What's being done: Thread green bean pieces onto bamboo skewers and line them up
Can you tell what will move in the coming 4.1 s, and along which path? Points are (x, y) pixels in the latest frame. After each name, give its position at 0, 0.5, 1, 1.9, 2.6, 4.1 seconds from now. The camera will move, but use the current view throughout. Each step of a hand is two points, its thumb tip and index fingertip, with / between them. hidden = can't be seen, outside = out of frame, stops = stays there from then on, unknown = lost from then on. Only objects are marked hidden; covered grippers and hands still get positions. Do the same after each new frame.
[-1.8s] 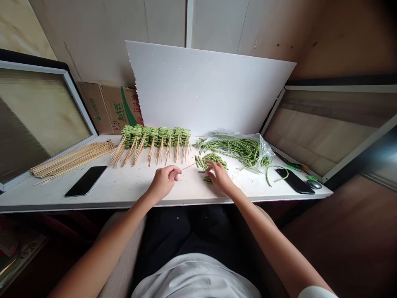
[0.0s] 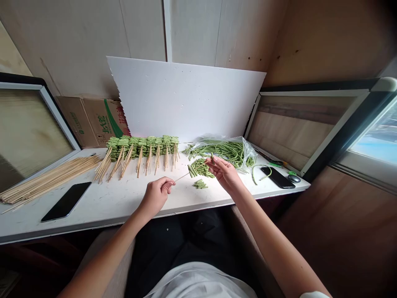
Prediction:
green bean piece: (212, 158) (211, 159) (212, 160) (208, 159) (206, 164) (201, 171)
left hand: (171, 181)/(174, 186) (170, 182)/(174, 187) (169, 182)/(173, 187) (169, 180)/(168, 181) (161, 185)/(167, 187) (162, 182)/(167, 186)
right hand: (214, 158)/(211, 158) (212, 159)/(210, 159) (211, 161)/(211, 160) (209, 161)/(209, 162) (205, 166)/(206, 167) (201, 171)/(202, 172)

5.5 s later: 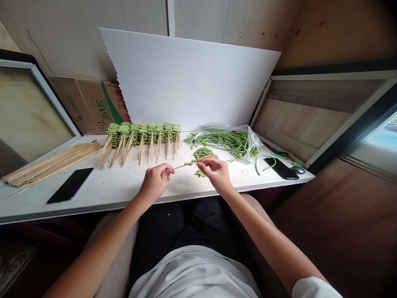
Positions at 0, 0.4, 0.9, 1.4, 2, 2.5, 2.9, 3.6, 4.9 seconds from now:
bamboo skewer with green bean pieces: (182, 166) (183, 167) (180, 164) (181, 165) (178, 165) (176, 164) (176, 164) (177, 164) (176, 160)
green bean piece: (197, 161) (194, 164) (191, 159) (191, 162) (187, 160) (185, 159) (185, 159) (186, 160) (186, 156)
green bean piece: hidden hidden hidden (202, 171) hidden hidden hidden hidden (204, 152)
left hand: (167, 170)/(172, 174) (169, 171)/(172, 177) (165, 168)/(170, 171) (166, 170)/(170, 173) (165, 170)/(169, 173) (164, 169)/(168, 174) (164, 169)/(168, 172) (163, 169)/(168, 172) (160, 164)/(166, 167)
right hand: (198, 163)/(199, 164) (195, 167)/(196, 166) (202, 168)/(199, 165) (205, 169)/(201, 171) (207, 167)/(206, 166) (205, 209)/(204, 211) (214, 213)/(212, 214) (213, 211)/(209, 213) (205, 152)/(203, 152)

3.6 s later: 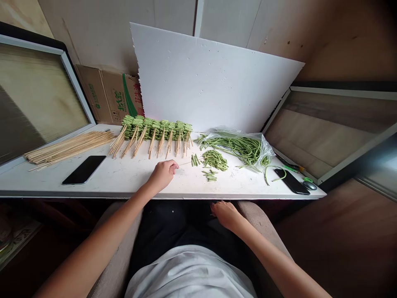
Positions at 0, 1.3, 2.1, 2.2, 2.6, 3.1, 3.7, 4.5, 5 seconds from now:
green bean piece: hidden (218, 155) (217, 156) (217, 156) (216, 156) (218, 156) (210, 161) (204, 165) (203, 166)
right hand: (218, 214)/(213, 216) (220, 154)/(216, 154) (219, 155)/(215, 157) (219, 155)/(215, 158) (218, 155)/(215, 157) (220, 155)/(217, 157) (210, 160)/(208, 165) (202, 166)/(203, 168) (201, 166)/(204, 170)

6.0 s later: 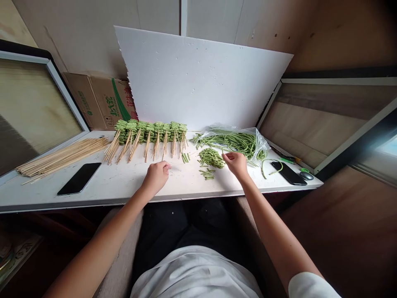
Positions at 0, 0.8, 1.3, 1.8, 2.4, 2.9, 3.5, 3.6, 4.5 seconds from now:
bamboo skewer with green bean pieces: (179, 161) (177, 160) (179, 161) (180, 159) (188, 162) stops
green bean piece: (188, 156) (186, 156) (188, 157) (190, 154) (197, 158) stops
green bean piece: hidden hidden (205, 161) (212, 158) (216, 153) stops
left hand: (167, 167)/(171, 171) (166, 166)/(169, 169) (167, 165)/(170, 170) (169, 164)/(172, 168) (175, 166)/(178, 170) (175, 167)/(178, 171) (174, 168)/(177, 172) (174, 167)/(177, 172) (170, 167)/(176, 169)
right hand: (222, 154)/(223, 158) (211, 160)/(210, 161) (206, 163)/(205, 164) (210, 159)/(211, 157) (218, 152)/(214, 153) (218, 154)/(216, 152) (216, 156)/(217, 154) (216, 156)/(216, 154) (217, 154)/(216, 158)

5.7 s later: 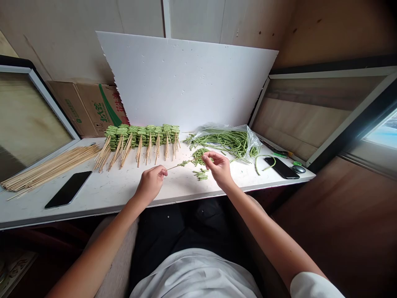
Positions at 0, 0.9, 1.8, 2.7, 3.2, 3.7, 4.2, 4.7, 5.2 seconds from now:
green bean piece: (203, 156) (200, 160) (191, 161) (189, 160) (192, 162) stops
green bean piece: hidden hidden hidden (205, 164) (206, 157) stops
right hand: (203, 156)/(202, 158) (200, 159)/(199, 162) (202, 161)/(198, 156) (203, 165)/(204, 164) (206, 157)/(205, 155) (205, 157)/(204, 156) stops

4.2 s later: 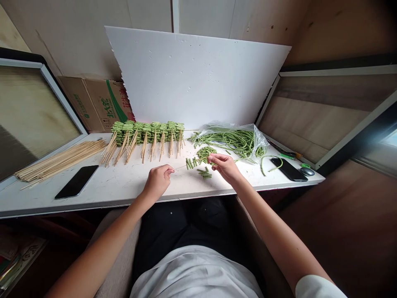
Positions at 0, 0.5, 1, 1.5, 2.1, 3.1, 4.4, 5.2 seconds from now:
green bean piece: (209, 157) (209, 154) (208, 156) (207, 156) (200, 162) (194, 158) stops
green bean piece: hidden hidden hidden hidden hidden (204, 172) (209, 154) (211, 153)
right hand: (209, 158)/(209, 157) (210, 155)/(208, 154) (209, 155)/(209, 155) (207, 157)/(207, 156) (199, 163)/(200, 164) (204, 170)/(202, 173) (210, 155)/(209, 153) (212, 153)/(210, 154)

